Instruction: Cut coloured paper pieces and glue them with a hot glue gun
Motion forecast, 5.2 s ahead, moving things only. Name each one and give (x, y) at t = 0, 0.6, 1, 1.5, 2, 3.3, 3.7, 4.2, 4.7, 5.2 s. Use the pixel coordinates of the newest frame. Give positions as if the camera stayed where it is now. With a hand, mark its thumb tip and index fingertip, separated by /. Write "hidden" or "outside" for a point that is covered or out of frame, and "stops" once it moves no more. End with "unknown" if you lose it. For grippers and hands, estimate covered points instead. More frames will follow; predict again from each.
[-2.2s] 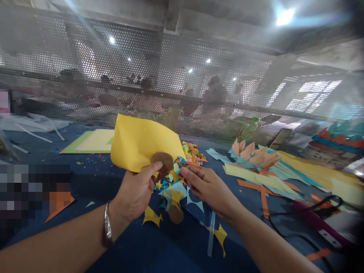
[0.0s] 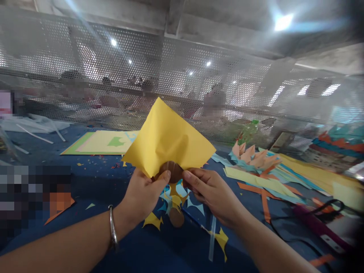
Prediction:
yellow paper sheet: (168, 138) (172, 139) (170, 140) (175, 141) (178, 143) (186, 149) (189, 145) (185, 142) (194, 148) (196, 149)
brown cardboard disc: (170, 172) (170, 174) (172, 175) (171, 178) (170, 179) (172, 184) (176, 182) (168, 171) (174, 177) (174, 177)
small scissors: (185, 174) (185, 174) (184, 172) (184, 173) (183, 173) (193, 175) (197, 172) (187, 170) (186, 174) (187, 176)
left hand: (174, 171)/(172, 154) (173, 170)/(171, 150) (173, 171)/(174, 160) (175, 175)/(179, 171) (174, 177)/(183, 178) (177, 186)/(188, 167) (185, 183)/(185, 162) (174, 168)/(176, 165) (181, 179)/(183, 180) (180, 179)/(183, 181)
right hand: (184, 171)/(186, 188) (183, 172)/(187, 190) (184, 172)/(186, 188) (184, 173)/(187, 189) (183, 174)/(188, 191) (179, 181)/(182, 180) (183, 179)/(186, 181) (189, 169)/(188, 185) (187, 171)/(190, 191) (187, 173)/(191, 192)

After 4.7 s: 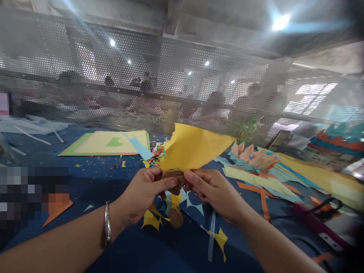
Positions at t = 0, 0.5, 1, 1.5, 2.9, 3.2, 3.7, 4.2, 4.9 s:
yellow paper sheet: (192, 148) (195, 150) (196, 154) (198, 156) (194, 168) (195, 167) (194, 165) stops
brown cardboard disc: (173, 177) (172, 178) (171, 182) (172, 182) (171, 185) (171, 185) (171, 184) (172, 181) (172, 181)
left hand: (179, 180)/(182, 181) (179, 180)/(181, 181) (180, 184)/(181, 184) (179, 186)/(181, 186) (176, 193)/(172, 185) (178, 192)/(175, 190) (177, 190)/(179, 189) (181, 189)/(183, 187) (182, 189)/(186, 182)
right hand: (185, 171)/(189, 191) (185, 174)/(190, 193) (184, 177)/(191, 195) (185, 178)/(192, 195) (183, 182)/(188, 196) (185, 182)/(187, 193) (185, 181)/(189, 195) (186, 178)/(190, 194) (186, 178)/(191, 195)

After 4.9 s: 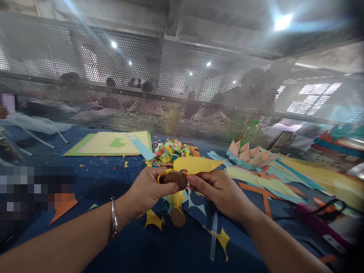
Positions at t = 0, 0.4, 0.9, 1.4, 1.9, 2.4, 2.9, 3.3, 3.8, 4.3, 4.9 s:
yellow paper sheet: (195, 165) (195, 165) (194, 167) (193, 167) (190, 165) (187, 162) stops
small scissors: hidden hidden hidden hidden (192, 177) (200, 171) (193, 171) (188, 173) stops
left hand: (185, 188)/(189, 182) (182, 186)/(186, 183) (182, 191)/(186, 189) (182, 196)/(185, 194) (181, 191)/(186, 190) (175, 167)/(186, 179) (180, 172)/(179, 172) (179, 172)/(178, 170) (186, 182)/(185, 178) (184, 182)/(186, 179) (185, 182)/(185, 182)
right hand: (188, 178)/(194, 194) (189, 178)/(194, 195) (188, 178)/(195, 195) (187, 181)/(208, 195) (184, 184)/(199, 192) (188, 177)/(192, 180) (186, 176)/(193, 187) (188, 173)/(190, 191) (187, 177)/(186, 193) (188, 177)/(192, 194) (189, 177)/(194, 196)

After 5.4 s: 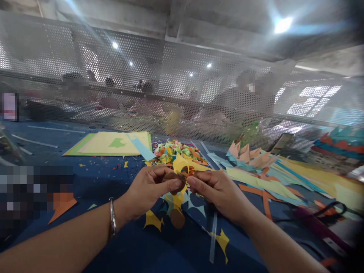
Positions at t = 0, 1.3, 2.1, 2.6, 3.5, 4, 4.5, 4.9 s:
brown cardboard disc: (174, 182) (174, 184) (173, 182) (173, 182) (172, 189) (165, 201) (155, 206) (152, 204)
small scissors: (188, 177) (187, 179) (188, 176) (188, 176) (189, 184) (198, 166) (198, 168) (197, 169)
left hand: (183, 184)/(179, 189) (185, 189)/(175, 195) (183, 188)/(178, 189) (183, 188)/(179, 190) (178, 197)/(164, 199) (172, 198)/(171, 189) (160, 222)/(163, 205) (167, 196)/(162, 183)
right hand: (187, 179)/(198, 198) (186, 181)/(198, 198) (187, 179)/(197, 196) (188, 178)/(197, 196) (185, 185)/(196, 201) (192, 167)/(195, 181) (189, 172)/(193, 180) (189, 172)/(194, 183)

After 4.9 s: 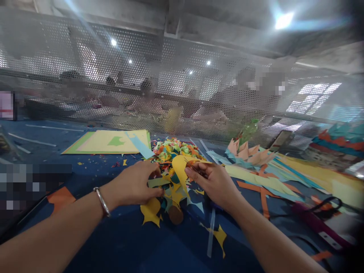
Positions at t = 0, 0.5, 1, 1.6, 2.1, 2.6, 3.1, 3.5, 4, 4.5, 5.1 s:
yellow paper sheet: (182, 165) (187, 165) (133, 144) (113, 146) (118, 141) (121, 151) (110, 149) (110, 149) (118, 157) stops
brown cardboard disc: (150, 201) (146, 198) (142, 195) (142, 195) (142, 195) (142, 195) (142, 195) (142, 195) hidden hidden hidden
small scissors: (195, 166) (188, 176) (191, 177) (187, 189) (188, 187) (188, 186) (188, 187) (186, 188) (185, 187) (192, 178) (194, 177)
brown cardboard disc: (176, 215) (176, 215) (176, 215) (176, 215) (176, 215) (176, 215) (176, 215) (176, 215) (176, 215) (176, 215) (168, 206)
left hand: (165, 193)/(160, 180) (173, 178)/(176, 166) (130, 143)/(132, 142) (129, 148)/(126, 140) (129, 146)/(130, 143) (144, 153)/(148, 151) (133, 152)/(137, 148) (133, 153)/(139, 151) (176, 201)/(178, 196) (160, 183)/(164, 186) (170, 213)/(170, 203)
right hand: (187, 170)/(192, 180) (178, 179)/(175, 180) (181, 178)/(180, 179) (182, 192)/(185, 195) (184, 194)/(185, 190) (183, 193)/(184, 189) (183, 194)/(182, 187) (183, 195)/(178, 183) (185, 193)/(178, 186) (186, 179)/(187, 182) (190, 179)/(194, 177)

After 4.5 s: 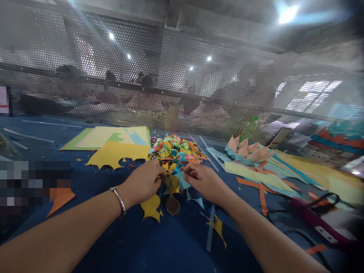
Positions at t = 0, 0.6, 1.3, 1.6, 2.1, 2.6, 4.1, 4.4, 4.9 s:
small scissors: (192, 174) (194, 173) (188, 182) (182, 182) hidden hidden hidden hidden hidden
yellow paper circle: (151, 202) (151, 201) (151, 199) (157, 183) (170, 172) (174, 176) (173, 175) (174, 176) (176, 178)
brown cardboard disc: (173, 206) (168, 201) (168, 198) stops
left hand: (159, 179)/(164, 182) (170, 209)/(170, 199) (152, 202)/(154, 195) (157, 184)/(160, 181) (173, 177)/(171, 176) (178, 182)/(178, 187) (178, 175)/(168, 183) (179, 177)/(166, 186) (178, 178)/(177, 165)
right hand: (186, 176)/(187, 178) (190, 175)/(194, 173) (186, 186)/(188, 176) (188, 175)/(189, 162) (181, 181)/(176, 181) (181, 179)/(182, 181) (179, 176)/(181, 182) (179, 178)/(180, 184) (181, 183)/(183, 189)

